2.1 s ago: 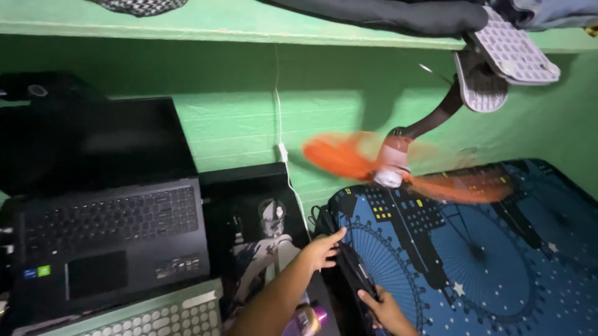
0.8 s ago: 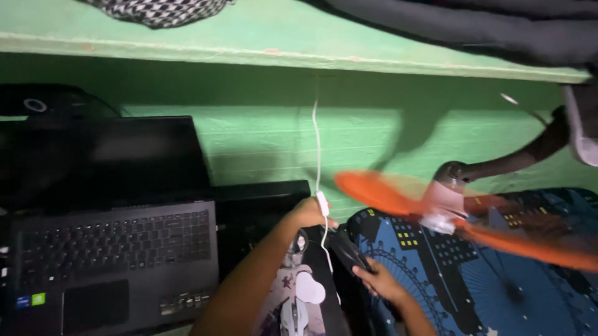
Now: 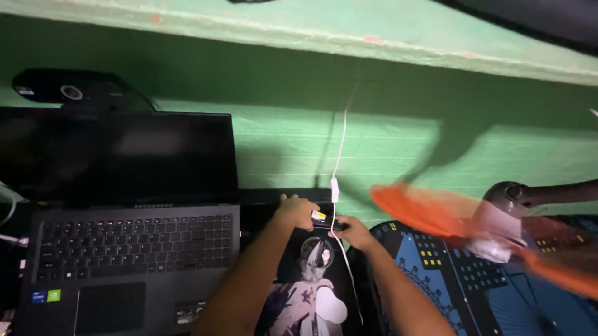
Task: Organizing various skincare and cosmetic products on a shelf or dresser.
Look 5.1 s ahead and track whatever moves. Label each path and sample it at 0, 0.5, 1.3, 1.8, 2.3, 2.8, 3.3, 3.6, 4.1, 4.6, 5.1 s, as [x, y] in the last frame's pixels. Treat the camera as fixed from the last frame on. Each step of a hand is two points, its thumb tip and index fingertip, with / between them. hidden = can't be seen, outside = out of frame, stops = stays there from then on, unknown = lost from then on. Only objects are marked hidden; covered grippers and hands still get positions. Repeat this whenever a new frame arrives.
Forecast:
black hair straightener with cord: [323, 221] [314, 216] [310, 215] [307, 213] [311, 210] [296, 196] stops
white cotton pads: [331, 306] [331, 306] [331, 306] [331, 306] [331, 306] [331, 306] [331, 306] [331, 306] [331, 306] [331, 306] [351, 282]
clear glass jar: [317, 257] [317, 257] [317, 257] [317, 257] [317, 257] [317, 257] [319, 252] [317, 243] [305, 241] [329, 245] [329, 245]
left hand: [311, 232]/[318, 213] [301, 215]/[301, 216] [291, 208]/[287, 205] [290, 212]/[288, 210] [295, 210]/[294, 210] [286, 236]/[291, 216] [286, 298]/[285, 286] [273, 301]/[271, 289] [269, 304]/[265, 293] [274, 303]/[273, 292] [323, 272]/[325, 263]
right hand: [329, 236]/[328, 225] [317, 235]/[313, 218] [318, 215]/[323, 205] [352, 216]/[362, 213] [355, 220]/[354, 214] [329, 245]/[345, 216] [297, 223]/[330, 196] [301, 223]/[320, 206] [307, 232]/[290, 211] [312, 233]/[292, 203] [339, 269]/[335, 249]

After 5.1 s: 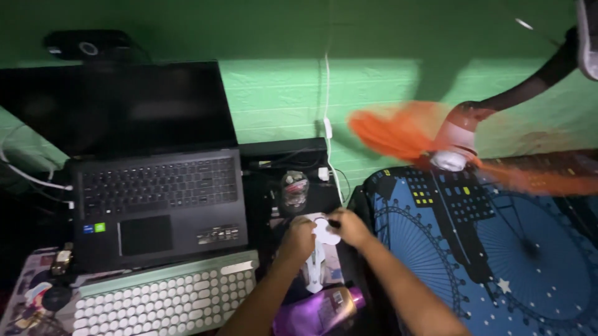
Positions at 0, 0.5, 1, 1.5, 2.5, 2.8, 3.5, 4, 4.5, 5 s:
white cotton pads: [326, 231] [328, 229] [318, 202] [303, 188] [304, 191] [305, 193] [308, 187] [316, 178] stops
left hand: [313, 235]/[315, 227] [322, 235]/[320, 230] [301, 196]/[302, 194] [292, 183]/[298, 178] [295, 189]/[297, 185] [292, 191]/[296, 183] [297, 203]/[302, 193] [308, 229]/[314, 219] [330, 298]/[340, 283] outside
right hand: [330, 233]/[325, 215] [332, 239]/[334, 230] [323, 204]/[325, 199] [307, 188]/[311, 187] [312, 185]/[308, 179] [311, 191]/[309, 171] [315, 207]/[321, 181] [333, 238]/[335, 215] [372, 316]/[374, 290] outside

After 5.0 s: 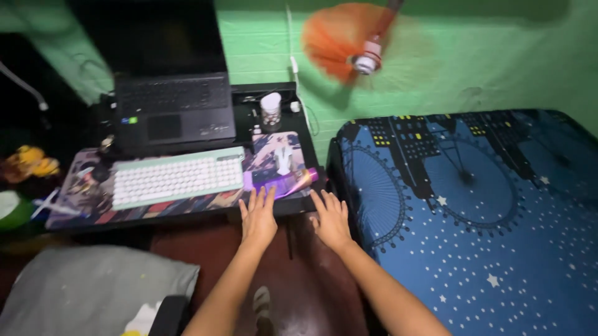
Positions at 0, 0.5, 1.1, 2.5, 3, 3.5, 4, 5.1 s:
purple lotion tube: [283, 185] [283, 185] [283, 185] [282, 179] [284, 173] [279, 168] [287, 178] [255, 200]
left hand: [266, 215]/[271, 188] [258, 235]/[264, 209] [256, 226]/[264, 204] [278, 207]/[271, 195] [280, 201]/[276, 194] [289, 182]/[274, 167] [289, 185]/[283, 184] [260, 205]/[251, 203]
right hand: [313, 220]/[312, 192] [310, 222]/[308, 197] [307, 217]/[303, 196] [289, 190]/[280, 177] [292, 182]/[284, 168] [296, 170]/[289, 163] [297, 183]/[292, 174] [279, 200]/[278, 197]

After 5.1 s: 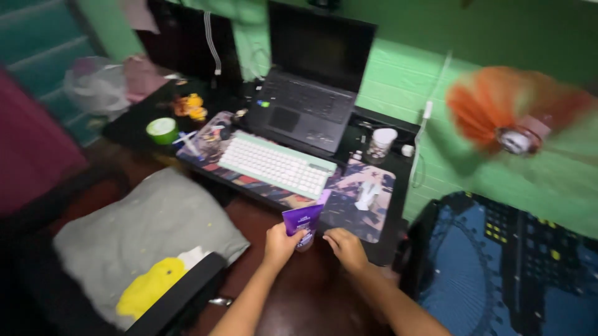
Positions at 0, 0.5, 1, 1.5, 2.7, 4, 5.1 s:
purple lotion tube: [303, 225] [209, 284] outside outside outside outside outside
left hand: [306, 231]/[300, 225] [217, 291]/[206, 292] outside outside outside outside outside
right hand: [326, 238]/[327, 235] [236, 270]/[238, 264] outside outside outside outside outside

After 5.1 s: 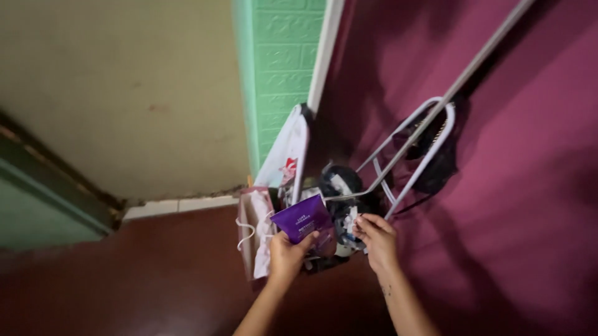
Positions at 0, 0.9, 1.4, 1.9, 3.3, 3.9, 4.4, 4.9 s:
purple lotion tube: [306, 224] [193, 268] outside hidden [275, 191] [313, 188] [326, 193] [272, 220]
left hand: [316, 233]/[313, 229] [209, 267]/[198, 266] outside unknown
right hand: [362, 219]/[360, 216] [370, 246]/[371, 246] [384, 307]/[386, 307] [385, 297]/[385, 299] [362, 204]/[364, 205] [355, 199]/[355, 198] [344, 200]/[335, 183] [283, 218]/[278, 214]

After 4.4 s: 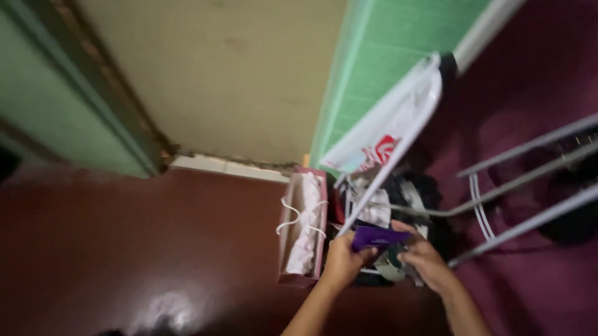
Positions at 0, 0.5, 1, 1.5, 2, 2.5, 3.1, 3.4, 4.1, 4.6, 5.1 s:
purple lotion tube: [378, 240] [285, 260] outside outside hidden hidden hidden hidden hidden outside hidden
left hand: [373, 252]/[373, 240] [278, 288]/[269, 272] outside outside unknown
right hand: [401, 257]/[396, 225] [303, 258]/[298, 247] [131, 302]/[126, 295] outside outside outside unknown

